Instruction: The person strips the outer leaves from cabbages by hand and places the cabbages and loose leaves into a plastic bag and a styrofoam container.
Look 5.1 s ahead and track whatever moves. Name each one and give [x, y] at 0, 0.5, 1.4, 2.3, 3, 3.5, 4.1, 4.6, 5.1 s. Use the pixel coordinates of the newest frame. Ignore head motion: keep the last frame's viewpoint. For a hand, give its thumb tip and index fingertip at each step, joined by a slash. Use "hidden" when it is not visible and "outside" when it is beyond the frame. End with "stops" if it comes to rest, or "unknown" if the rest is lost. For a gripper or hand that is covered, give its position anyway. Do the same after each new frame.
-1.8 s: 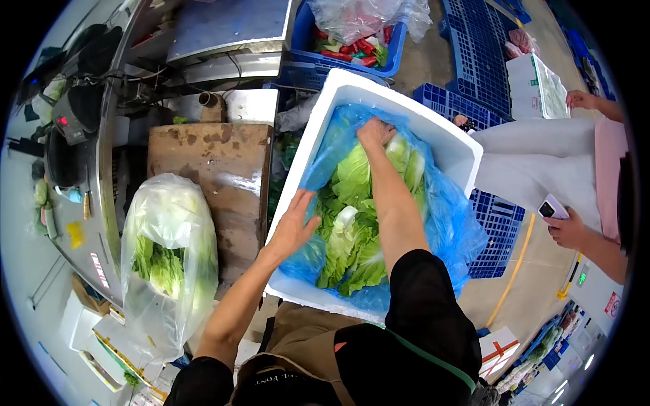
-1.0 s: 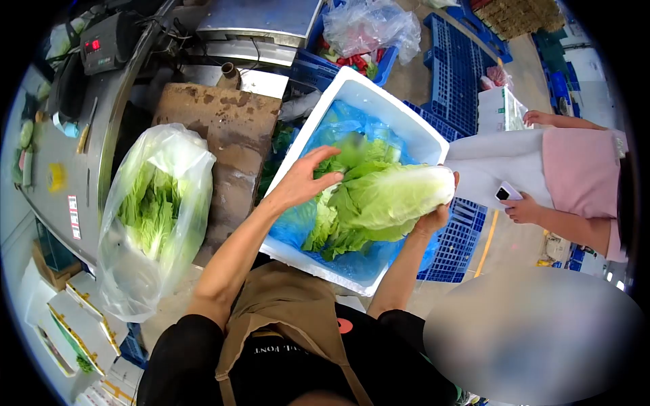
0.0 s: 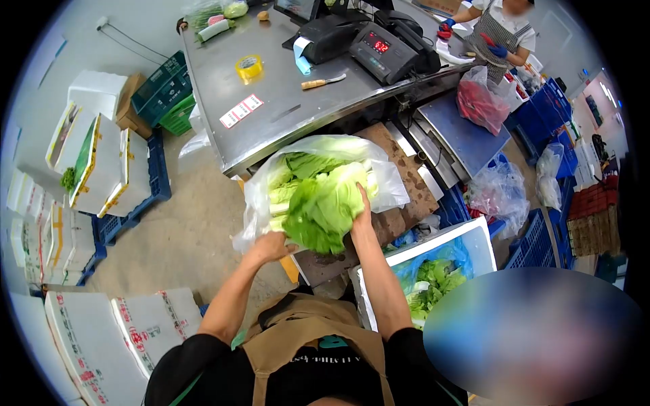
napa cabbage: [327, 206] [339, 186] [344, 185] stops
napa cabbage: hidden hidden hidden hidden [445, 296] [426, 303] [435, 305] [470, 308] [460, 323]
left hand: [295, 247]/[287, 239] [307, 243]/[302, 229] [421, 282]/[423, 273] [394, 272]/[398, 261] [409, 284]/[415, 275] [449, 280]/[444, 283] [487, 273]/[481, 266] [460, 315]/[475, 282] [452, 291]/[461, 284]
right hand: [360, 184]/[347, 181] [349, 179]/[364, 183] [454, 270]/[466, 273] [453, 276]/[465, 274] [454, 279]/[468, 272] [451, 295]/[462, 286] [466, 312]/[467, 298] [493, 322]/[495, 300] [487, 323]/[492, 307]

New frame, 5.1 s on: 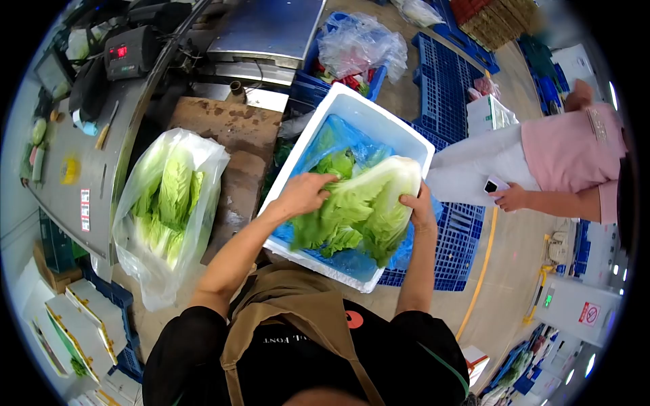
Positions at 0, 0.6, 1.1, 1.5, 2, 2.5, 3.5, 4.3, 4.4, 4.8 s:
napa cabbage: [386, 206] [420, 258] [237, 211] [198, 193] [176, 190] stops
napa cabbage: hidden hidden hidden hidden hidden hidden [373, 180] [378, 169] [383, 168] [381, 211]
clear plastic bag: [169, 210] [169, 210] [171, 213] [172, 212] [172, 206] [161, 202] stops
blue plastic liner: [350, 147] [350, 147] [350, 147] [350, 147] [350, 147] [350, 147] [350, 147] [415, 174] [419, 179] [417, 186]
cabbage leaf: [327, 211] [338, 224] hidden hidden hidden hidden hidden hidden hidden hidden
left hand: [329, 196]/[336, 179] [318, 217]/[321, 206] [222, 210]/[215, 203] [234, 212]/[235, 209] [201, 173]/[204, 172] [215, 177]/[210, 160] [201, 207]/[187, 187] [189, 246]/[178, 228] [188, 237]/[178, 222] [293, 200]/[290, 181]
right hand: [403, 197]/[402, 171] [428, 211]/[405, 198] [203, 177]/[195, 189] [192, 166]/[205, 162] [185, 142]/[198, 140] [148, 188]/[156, 182] [380, 156]/[391, 156] [380, 161]/[396, 152] [385, 167]/[398, 159] [408, 209]/[414, 195]

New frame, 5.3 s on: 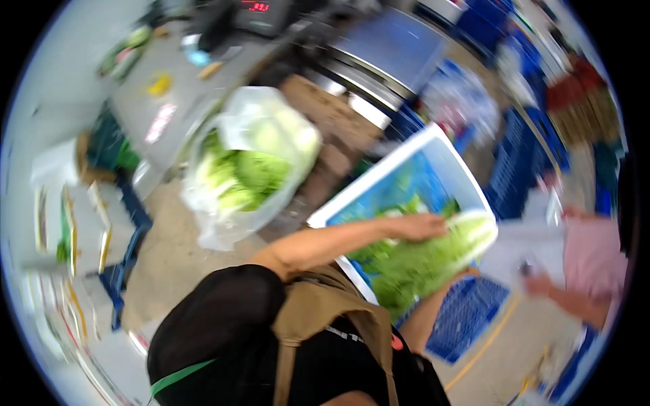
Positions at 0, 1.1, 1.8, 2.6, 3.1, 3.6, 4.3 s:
napa cabbage: [435, 256] [225, 143] [248, 173] [236, 179] hidden hidden hidden
clear plastic bag: [249, 162] [239, 167] [233, 171] [257, 163] [254, 166] [249, 164] [249, 164]
blue plastic liner: [396, 193] [396, 193] [396, 193] [396, 193] [396, 193] [480, 220] [424, 231]
left hand: [446, 232]/[444, 223] [184, 224]/[181, 219] [158, 237]/[162, 225] [227, 200]/[216, 184] [237, 212]/[231, 209] [400, 211]/[397, 200] [405, 215]/[403, 210]
right hand: [480, 249]/[474, 223] [226, 135]/[234, 89] [226, 204]/[208, 198] [269, 171]/[271, 164] [372, 249]/[372, 235] [474, 231]/[483, 220] [431, 242]/[428, 230]

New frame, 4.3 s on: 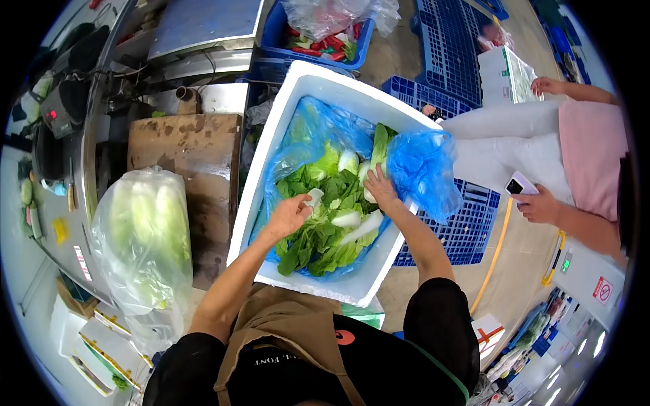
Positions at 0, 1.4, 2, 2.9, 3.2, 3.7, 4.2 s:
napa cabbage: [377, 164] [249, 282] [362, 322] [350, 313] [319, 301] [311, 289] [347, 336]
cabbage leaf: hidden [189, 324] [188, 312] [292, 350] stops
cabbage leaf: hidden hidden hidden hidden [282, 308] [267, 304] [244, 237]
left hand: [310, 208]/[309, 198] [182, 288]/[186, 273] [176, 285]/[184, 275] [335, 329]/[323, 292] [282, 284]/[282, 271] [266, 273]/[267, 254] [257, 229]/[248, 217]
right hand: [376, 193]/[366, 182] [291, 242]/[263, 203] [357, 312]/[326, 285] [397, 284]/[347, 251] [354, 290]/[343, 243] [322, 283]/[311, 246] [372, 325]/[311, 297]

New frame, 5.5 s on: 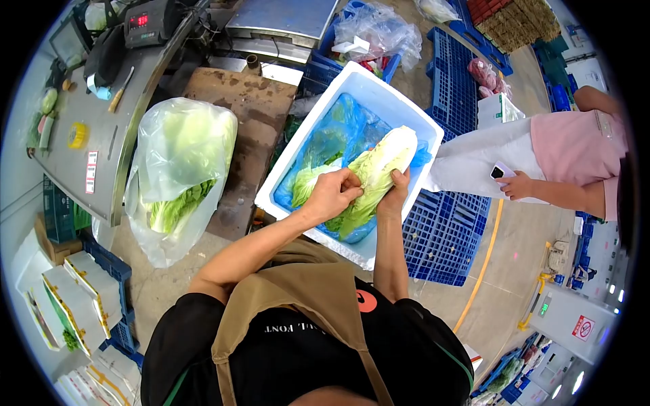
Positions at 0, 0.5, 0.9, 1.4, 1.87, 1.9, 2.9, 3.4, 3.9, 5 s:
napa cabbage: [376, 178] [375, 188] [343, 198] [381, 204] [368, 207] [366, 207] [358, 210] [356, 196] [305, 173] [328, 184]
left hand: [361, 193]/[355, 187] [334, 164]/[334, 160] [351, 165]/[345, 146] [336, 157]/[338, 138] [352, 196]/[370, 178] [350, 198]/[371, 179] [337, 210]/[357, 182] [333, 198]/[345, 175] [298, 171]/[299, 146] [324, 186]/[336, 169]
right hand: [396, 171]/[394, 143] [411, 176]/[391, 156] [378, 175]/[364, 165] [392, 175]/[371, 171] [385, 170]/[369, 169] [382, 170]/[368, 170] [396, 171]/[384, 171] [422, 166]/[407, 173] [426, 187]/[414, 192] [369, 163]/[364, 167]

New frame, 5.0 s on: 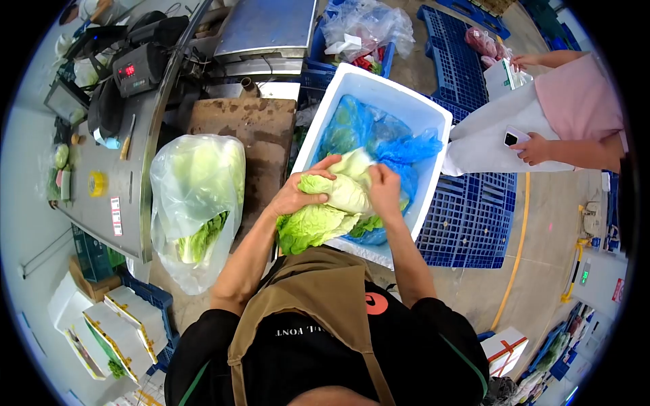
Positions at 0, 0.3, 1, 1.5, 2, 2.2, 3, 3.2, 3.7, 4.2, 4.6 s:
napa cabbage: [330, 198] [345, 198] [327, 161] [330, 163] [306, 158] [305, 149] [220, 226] [177, 291] [147, 316] [142, 313] [177, 293]
wooden-handled knife: [127, 141] [127, 141] [127, 141] [127, 141] [127, 141] [127, 141] [127, 141] [127, 141] [132, 144] [118, 150] [220, 219]
cabbage leaf: [357, 164] [394, 171] [390, 189] [390, 189] [390, 189] [390, 189] hidden hidden hidden hidden hidden
cabbage leaf: hidden hidden [337, 220] [323, 211] [381, 224] [379, 232] hidden hidden hidden hidden hidden
left hand: [327, 201]/[335, 182] [341, 201]/[344, 183] [315, 154]/[311, 139] [316, 156]/[309, 140] [281, 144]/[288, 148] [276, 138]/[286, 142] [221, 232]/[218, 184] [163, 293]/[168, 255] [137, 314]/[139, 300] [131, 312]/[136, 294] [170, 297]/[180, 259]
right hand: [372, 167]/[369, 171] [396, 173]/[390, 171] [345, 188]/[344, 173] [341, 184]/[341, 168] [385, 228]/[364, 211] [371, 217]/[370, 178] [230, 201]/[226, 198] [155, 239]/[160, 239] [121, 157]/[122, 146] [117, 157]/[119, 156] [201, 236]/[194, 230]

